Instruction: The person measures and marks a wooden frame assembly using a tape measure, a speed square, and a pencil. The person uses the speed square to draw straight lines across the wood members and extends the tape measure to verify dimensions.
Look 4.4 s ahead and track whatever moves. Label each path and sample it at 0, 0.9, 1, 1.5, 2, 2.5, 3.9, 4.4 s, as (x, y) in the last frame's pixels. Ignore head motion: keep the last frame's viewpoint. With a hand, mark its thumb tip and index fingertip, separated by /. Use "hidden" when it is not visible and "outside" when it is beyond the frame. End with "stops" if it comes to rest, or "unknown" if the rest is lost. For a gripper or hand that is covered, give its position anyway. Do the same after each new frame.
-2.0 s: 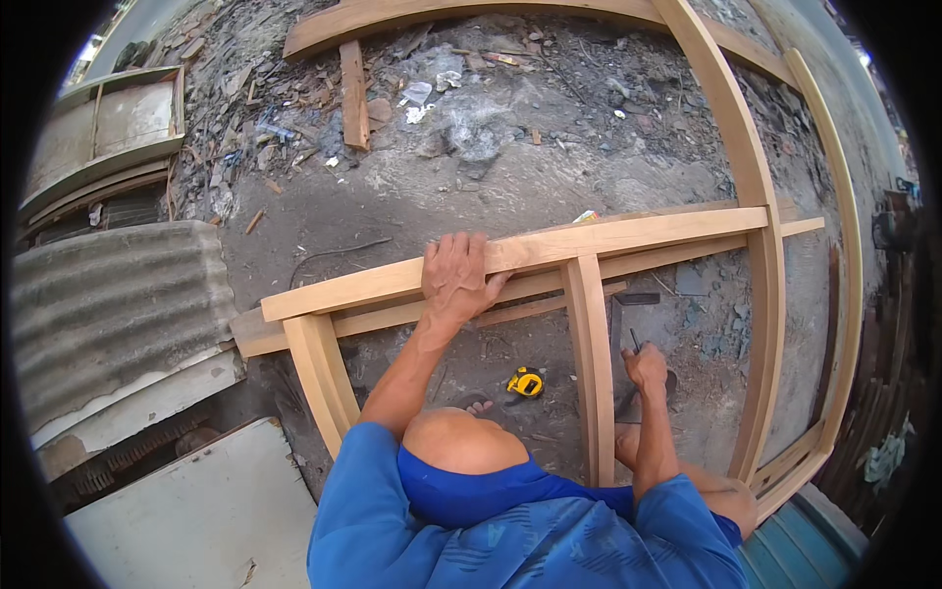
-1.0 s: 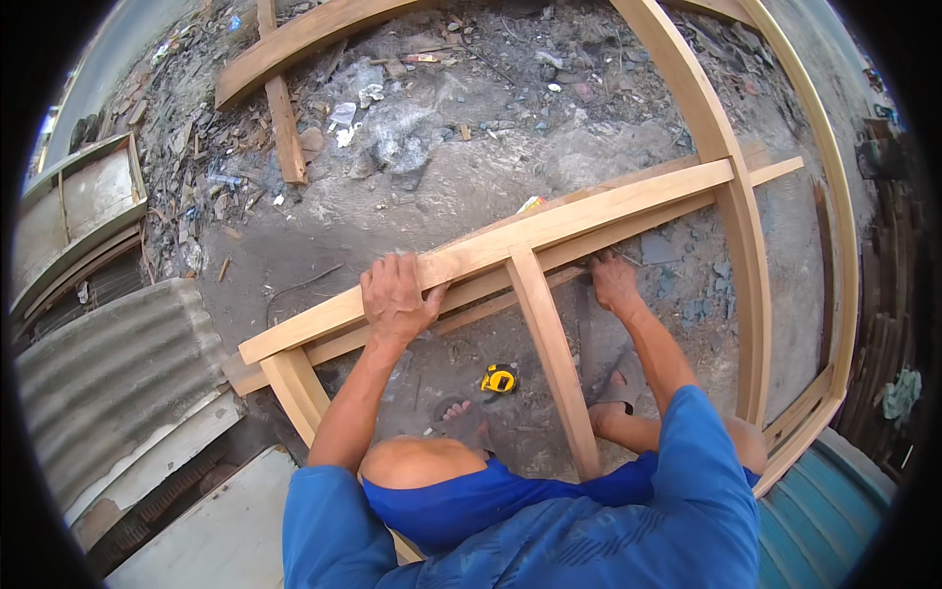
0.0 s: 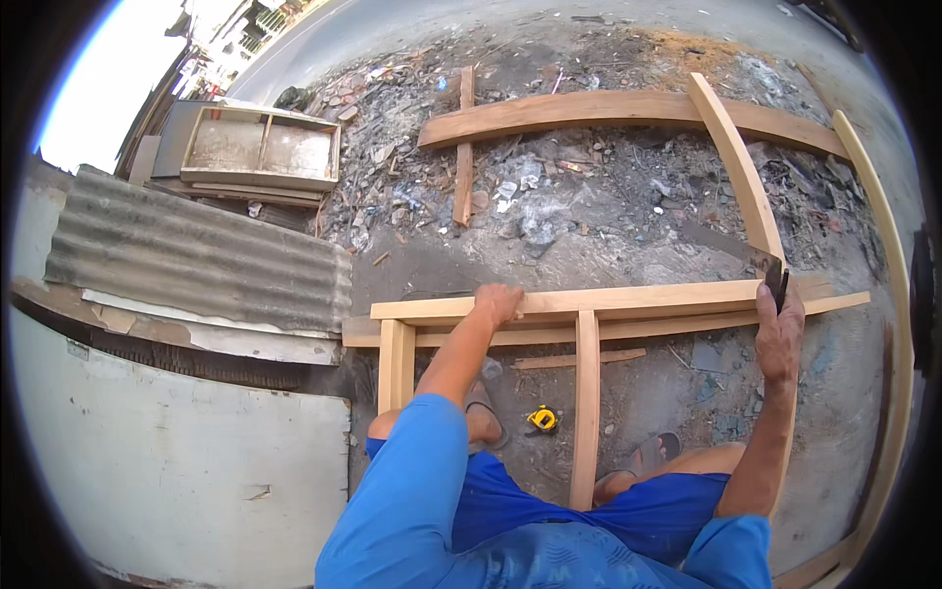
yellow and black tape measure: (543, 420) (543, 420) (543, 420) (543, 420) (543, 420) (543, 420) hidden (475, 364)
steel try square with black handle: (739, 250) (503, 209) (506, 213) (519, 227) (547, 273) stops
black pencil: (782, 287) (583, 197) (582, 198) (584, 206) (640, 240) (631, 246) (501, 346) hidden
left hand: (522, 316)/(516, 293) (539, 308)/(529, 300) (541, 308)/(531, 300) (529, 302)/(521, 295) (530, 302)/(522, 295) (526, 307)/(520, 297) (570, 481)/(562, 475) (453, 361)/(476, 351)
right hand: (764, 287)/(763, 278) (565, 205)/(565, 202) (566, 205)/(565, 205) (575, 218)/(578, 223) (627, 243)/(638, 237) (618, 249)/(628, 240) (490, 352)/(493, 346) (472, 381)/(468, 345)

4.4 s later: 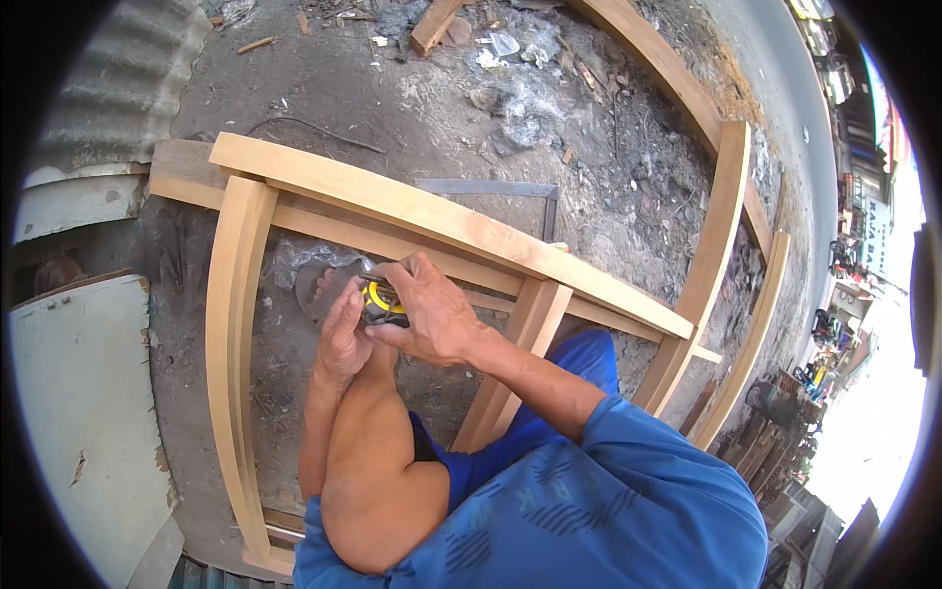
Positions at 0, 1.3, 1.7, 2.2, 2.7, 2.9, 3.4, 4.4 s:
yellow and black tape measure: (383, 300) (429, 317) (436, 369) stops
steel try square with black handle: (508, 188) (508, 188) (508, 188) (522, 188) (380, 82) (321, 187) (282, 210) (304, 160)
black pencil: hidden hidden (586, 182) (573, 204) (502, 83) (377, 104) (345, 116) (351, 117)
left hand: (354, 294)/(382, 272) (445, 235)/(443, 201) (455, 209)/(437, 201) (454, 212)/(439, 205) (455, 200)/(444, 193) (449, 207)/(438, 194) (397, 159)/(331, 117) (267, 153)/(221, 138)
right hand: (380, 335)/(380, 268) (417, 337)/(433, 293) (569, 193)/(592, 199) (562, 212)/(572, 211) (475, 92)/(470, 106) (373, 131)/(381, 128) (346, 144)/(355, 143) (343, 149)/(353, 147)

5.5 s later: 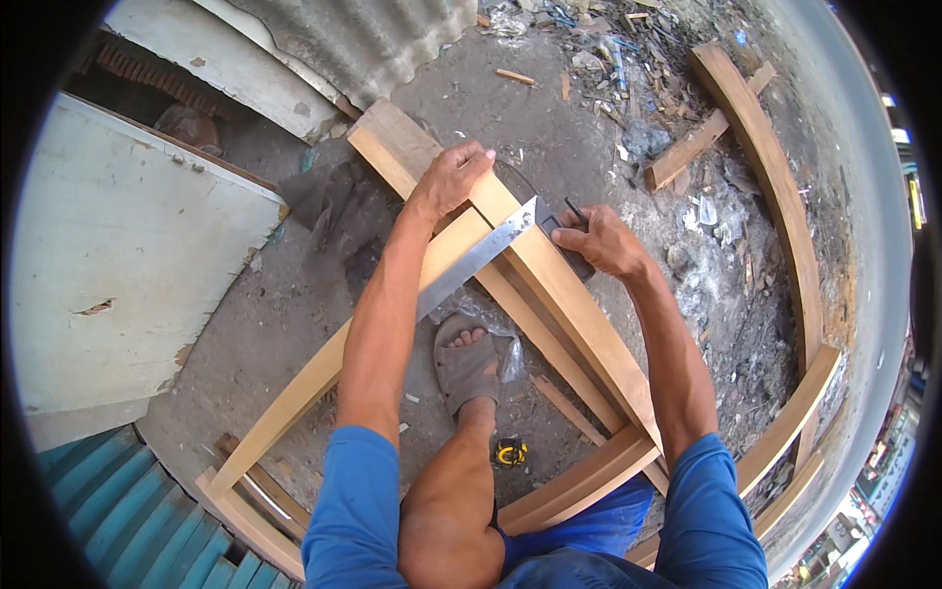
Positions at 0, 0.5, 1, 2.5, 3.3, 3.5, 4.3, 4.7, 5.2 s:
steel try square with black handle: (490, 246) (487, 249) (455, 273) (466, 265) (465, 266) (465, 266) stops
black pencil: (575, 212) (576, 213) (578, 212) (581, 216) (581, 217) (580, 217) (580, 188) (526, 193) (521, 191)
left hand: (488, 155)/(485, 174) (491, 164)/(487, 175) (571, 293)/(552, 221) (595, 276)/(571, 217) (595, 275)/(571, 218) (594, 275)/(571, 218) (600, 275)/(585, 240) (600, 275)/(587, 228) (599, 277)/(588, 226)
right hand: (554, 238)/(557, 236) (555, 240)/(562, 240) (558, 236)/(568, 241) (562, 231)/(571, 240) (562, 233)/(570, 238) (561, 232)/(568, 237) (578, 183)/(578, 190) (522, 193)/(527, 195) (517, 192)/(526, 193)

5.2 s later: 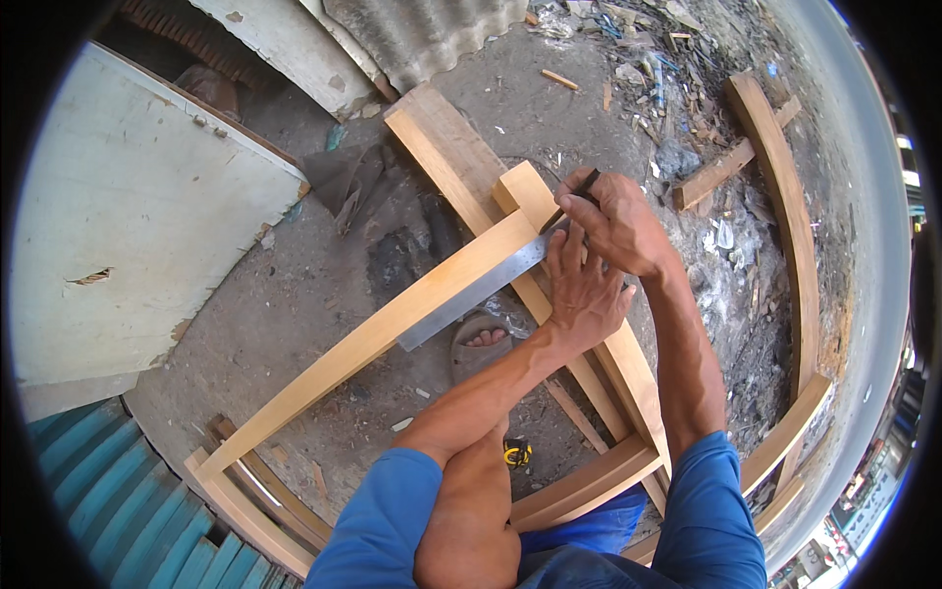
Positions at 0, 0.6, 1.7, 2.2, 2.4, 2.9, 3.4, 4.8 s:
yellow and black tape measure: (517, 454) (517, 454) (517, 454) (517, 454) (517, 454) (517, 454) (517, 439) outside
steel try square with black handle: (505, 269) (504, 272) (503, 273) (516, 270) (539, 291) (465, 376) (383, 406) hidden
black pencil: (571, 200) (564, 195) (574, 198) (644, 202) (621, 236) (485, 362) hidden (656, 563)
left hand: (627, 290)/(625, 241) (627, 290)/(623, 243) (629, 290)/(625, 238) (627, 305)/(624, 266) (625, 351)/(628, 322) (475, 375)/(464, 347) (383, 406)/(361, 402) (639, 581)/(677, 546)
right hand: (568, 200)/(574, 202) (559, 194)/(564, 193) (574, 192)/(580, 195) (634, 207)/(630, 213) (610, 247)/(608, 263) (489, 371)/(491, 370) (498, 460)/(505, 432) (671, 566)/(666, 542)

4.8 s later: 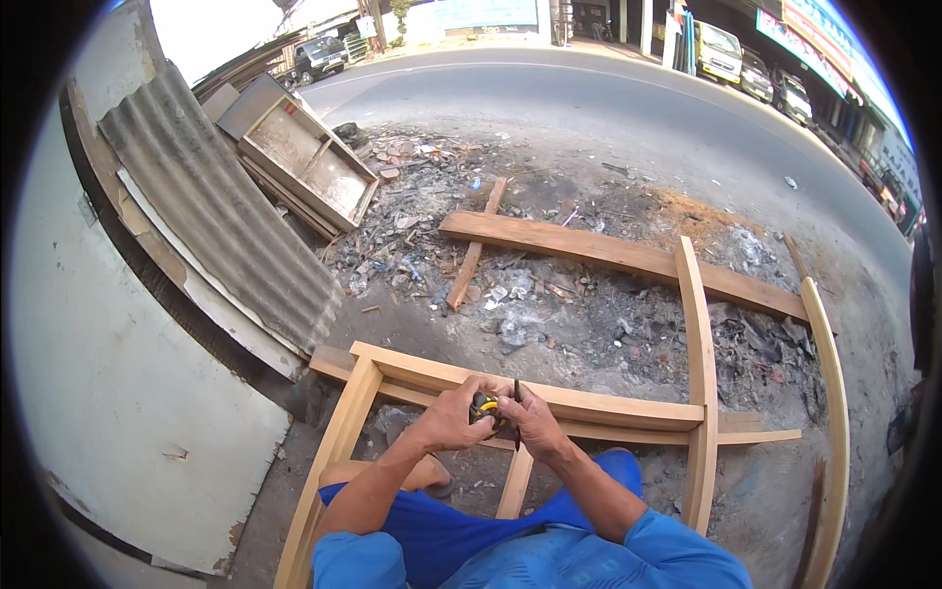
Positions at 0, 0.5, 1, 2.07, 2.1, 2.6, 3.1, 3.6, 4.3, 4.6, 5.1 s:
yellow and black tape measure: (486, 408) (450, 404) (433, 409) (447, 422) (448, 421) (453, 426) (466, 439) (484, 439) (494, 440) (489, 464) (507, 456)
black pencil: (517, 412) (575, 410) (523, 452) (519, 454) (519, 453) (518, 452) hidden hidden (497, 412) (507, 433) (515, 429)
left hand: (494, 420)/(490, 384) (462, 406)/(456, 377) (448, 410)/(441, 381) (452, 427)/(447, 400) (453, 428)/(448, 400) (454, 431)/(451, 403) (464, 447)/(465, 419) (482, 449)/(485, 423) (498, 451)/(500, 423) (480, 467)/(496, 449) (490, 453)/(492, 440)
right hand: (502, 394)/(497, 395) (580, 393)/(568, 389) (518, 485)/(515, 460) (514, 476)/(512, 467) (514, 475)/(512, 467) (512, 472)/(512, 467) (494, 429)/(487, 438) (490, 424)/(477, 422) (511, 438)/(496, 430) (499, 471)/(497, 453) (498, 472)/(507, 441)

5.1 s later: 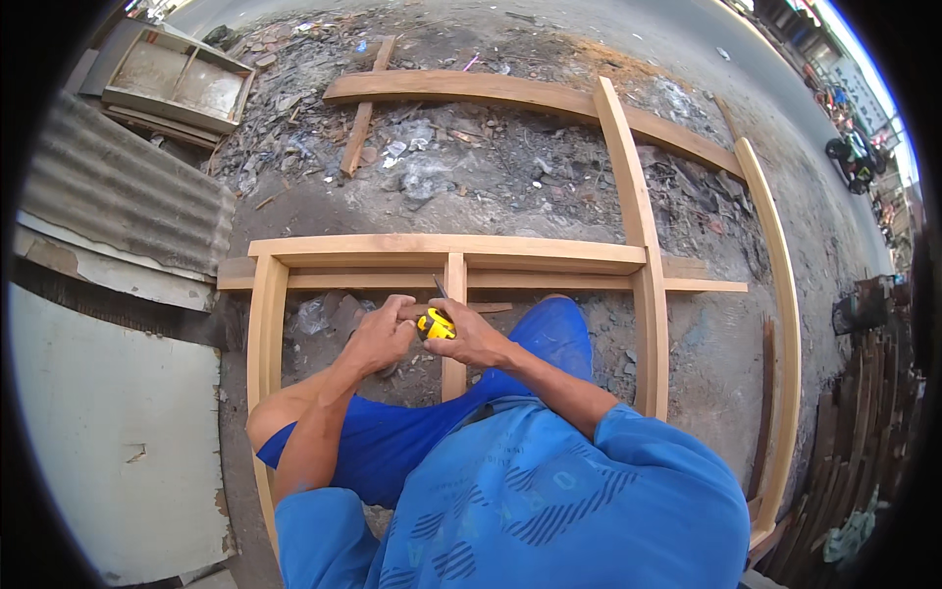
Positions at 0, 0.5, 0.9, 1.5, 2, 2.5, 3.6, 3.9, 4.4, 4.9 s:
yellow and black tape measure: (436, 325) (434, 336) (439, 331) (415, 313) (492, 259) (459, 243) (429, 244) (427, 245) (467, 245) (497, 254)
black pencil: (440, 290) (429, 285) (420, 280) (405, 274) (485, 232) (462, 225) (450, 229) (447, 230) (468, 229) (491, 235)
left hand: (418, 324)/(418, 308) (430, 344)/(430, 312) (426, 336)/(434, 304) (406, 295)/(409, 300) (247, 235)/(244, 238) (272, 254)/(270, 253) (282, 255)/(277, 251) (280, 258)/(276, 254) (270, 261)/(265, 258) (265, 265)/(261, 262)
right hand: (432, 345)/(435, 306) (425, 311)/(414, 311) (430, 331)/(417, 324) (396, 324)/(406, 290) (499, 277)/(486, 248) (473, 256)/(465, 236) (460, 256)/(455, 240) (458, 258)/(453, 241) (474, 259)/(471, 241) (497, 265)/(493, 247)

